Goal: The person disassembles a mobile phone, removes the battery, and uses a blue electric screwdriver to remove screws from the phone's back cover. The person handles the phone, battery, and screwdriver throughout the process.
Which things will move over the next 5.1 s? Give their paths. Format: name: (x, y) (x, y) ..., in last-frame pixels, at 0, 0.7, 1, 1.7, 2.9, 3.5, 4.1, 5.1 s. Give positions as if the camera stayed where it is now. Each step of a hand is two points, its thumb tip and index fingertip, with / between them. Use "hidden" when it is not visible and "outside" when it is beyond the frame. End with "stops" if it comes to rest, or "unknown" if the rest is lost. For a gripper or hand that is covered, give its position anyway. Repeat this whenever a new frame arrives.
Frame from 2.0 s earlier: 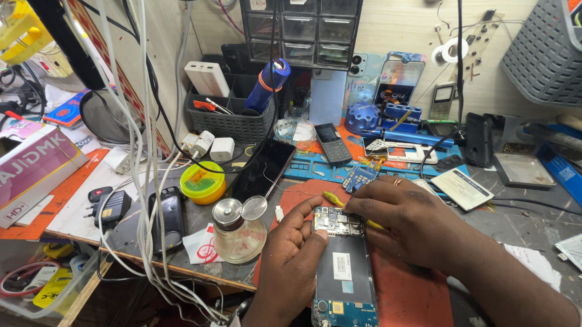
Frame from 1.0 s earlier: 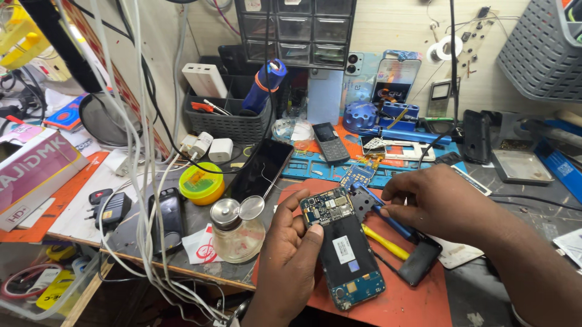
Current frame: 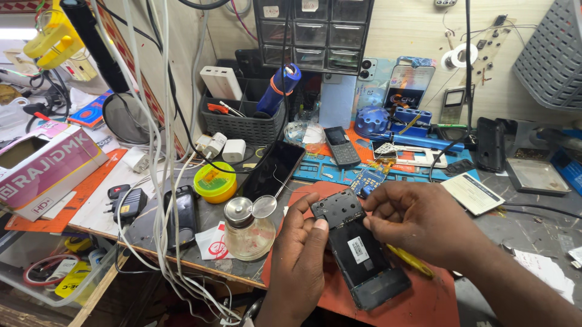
opened black smartphone: (358, 251) (361, 254) (363, 254) (366, 257) (362, 246) (351, 195) (352, 198) (381, 258)
black plastic phone midframe: (360, 249) (361, 253) (364, 252) (367, 256) (362, 244) (350, 193) (352, 196) (381, 256)
left hand: (319, 224)/(318, 197) (330, 229)/(325, 199) (335, 232)/(327, 198) (330, 228)/(329, 202) (333, 228)/(341, 240) (344, 234)/(342, 212) (347, 240)/(344, 219) (360, 260)/(360, 266)
right hand: (364, 221)/(364, 215) (360, 219)/(363, 210) (363, 216)/(368, 202) (365, 211)/(367, 207) (377, 211)/(376, 224) (378, 230)/(373, 234) (384, 202)/(376, 212) (379, 232)/(375, 218)

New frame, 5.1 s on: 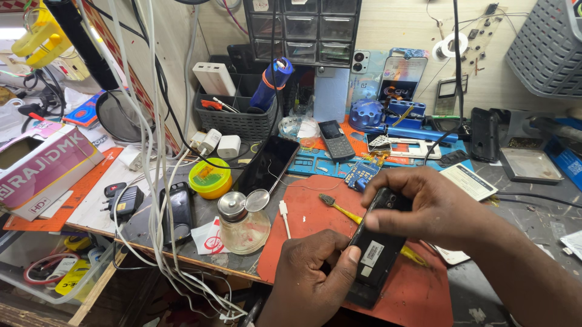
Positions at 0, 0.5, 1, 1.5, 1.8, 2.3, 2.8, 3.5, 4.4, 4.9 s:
opened black smartphone: (374, 250) (350, 243) (288, 224) (338, 195) (347, 189) (340, 185) (341, 184) (345, 188) (333, 206) (345, 219)
black plastic phone midframe: (374, 248) (350, 241) (288, 222) (338, 194) (347, 188) (339, 184) (340, 183) (345, 185) (333, 205) (345, 217)
left hand: (353, 252)/(353, 258) (322, 252)/(321, 257) (266, 264)/(268, 236) (326, 228)/(328, 208) (338, 233)/(337, 201) (335, 232)/(332, 201) (333, 227)/(335, 205) (338, 233)/(339, 216) (310, 212)/(323, 229) (321, 219)/(330, 237)
right hand: (371, 224)/(368, 210) (356, 192)/(346, 190) (299, 167)/(296, 180) (366, 218)/(350, 212) (361, 233)/(343, 210) (349, 227)/(339, 208) (352, 232)/(333, 203) (356, 230)/(338, 205) (367, 221)/(342, 211) (375, 192)/(356, 198)

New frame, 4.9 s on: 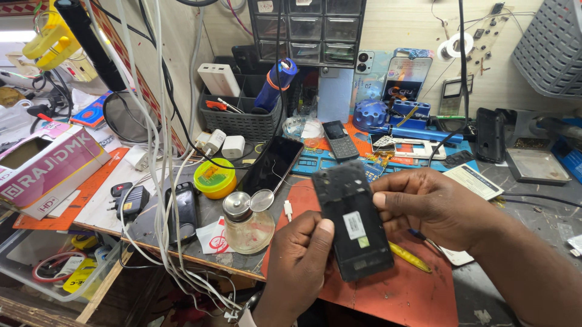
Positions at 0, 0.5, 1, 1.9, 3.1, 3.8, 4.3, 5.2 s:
opened black smartphone: (353, 223) (363, 254) (367, 248) (366, 235) (339, 212) (357, 246) stops
black plastic phone midframe: (353, 221) (362, 253) (367, 246) (366, 233) (338, 211) (357, 244) stops
blue electric screwdriver: (412, 232) (412, 232) (412, 232) hidden (428, 159) (472, 140) (456, 152) (424, 187)
left hand: (329, 223)/(338, 240) (334, 221)/(336, 247) (336, 229)/(345, 229) (341, 251)/(341, 202) (322, 236)/(316, 194) (357, 246)/(362, 227) (356, 245)/(353, 207) (361, 238)/(354, 232)
right hand: (384, 196)/(364, 201) (378, 206)/(358, 206) (375, 201)/(361, 202) (376, 187)/(356, 186) (420, 154)/(421, 156) (447, 151)/(449, 143) (434, 167)/(439, 156) (410, 209)/(402, 188)

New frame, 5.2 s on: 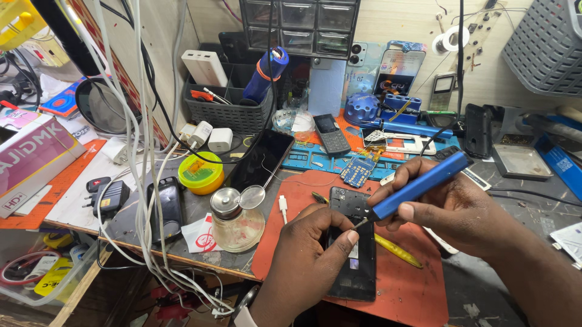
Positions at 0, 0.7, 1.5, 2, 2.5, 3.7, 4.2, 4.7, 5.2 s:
blue electric screwdriver: (418, 186) (415, 184) (412, 185) (413, 188) (414, 188) (472, 139) (448, 146) (415, 180) (416, 183)
left hand: (354, 238)/(347, 232) (352, 242)/(342, 219) (347, 239)/(344, 208) (350, 244)/(345, 208) (346, 246)/(343, 209) (350, 238)/(343, 206) (351, 238)/(343, 204) (351, 232)/(345, 224) (345, 225)/(344, 229)
right hand: (404, 209)/(396, 187) (404, 207)/(395, 186) (400, 206)/(392, 183) (399, 212)/(391, 187) (401, 213)/(392, 187) (458, 151)/(455, 142) (436, 160)/(436, 150) (410, 200)/(399, 176) (407, 205)/(394, 181)

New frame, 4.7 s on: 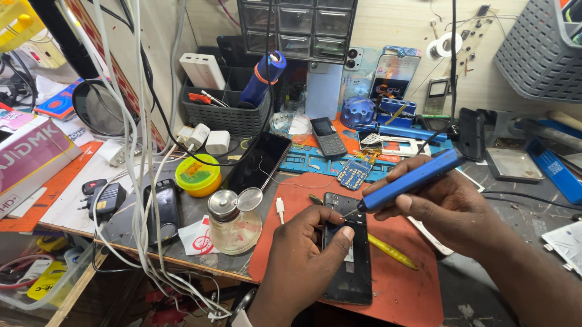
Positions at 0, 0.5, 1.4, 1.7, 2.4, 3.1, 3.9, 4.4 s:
blue electric screwdriver: (410, 182) (410, 184) (415, 177) (418, 175) (415, 177) (413, 177) (460, 144) (440, 153)
left hand: (348, 232)/(342, 224) (342, 226)/(341, 229) (343, 235)/(339, 214) (343, 236)/(343, 209) (343, 238)/(342, 210) (345, 240)/(342, 211) (339, 237)/(336, 206) (339, 236)/(335, 205)
right hand: (405, 201)/(395, 177) (403, 206)/(389, 183) (408, 197)/(397, 176) (406, 196)/(405, 173) (403, 198)/(398, 173) (401, 199)/(397, 176) (442, 159)/(441, 147) (428, 165)/(431, 157)

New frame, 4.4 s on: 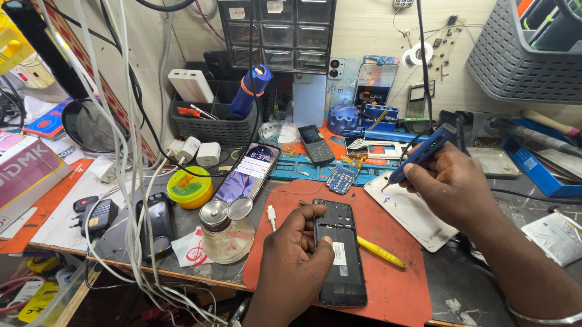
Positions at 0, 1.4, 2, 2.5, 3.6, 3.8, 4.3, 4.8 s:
blue electric screwdriver: (422, 155) (393, 185) (406, 177) (402, 181) (400, 185) (399, 186) stops
left hand: (328, 240)/(324, 210) (340, 240)/(332, 237) stops
right hand: (411, 168)/(414, 160) (390, 202)/(376, 187) (398, 196)/(393, 180) (395, 200)/(388, 182) (392, 206)/(386, 189) (392, 207)/(385, 192) (389, 210)/(383, 194) (389, 211)/(384, 195)

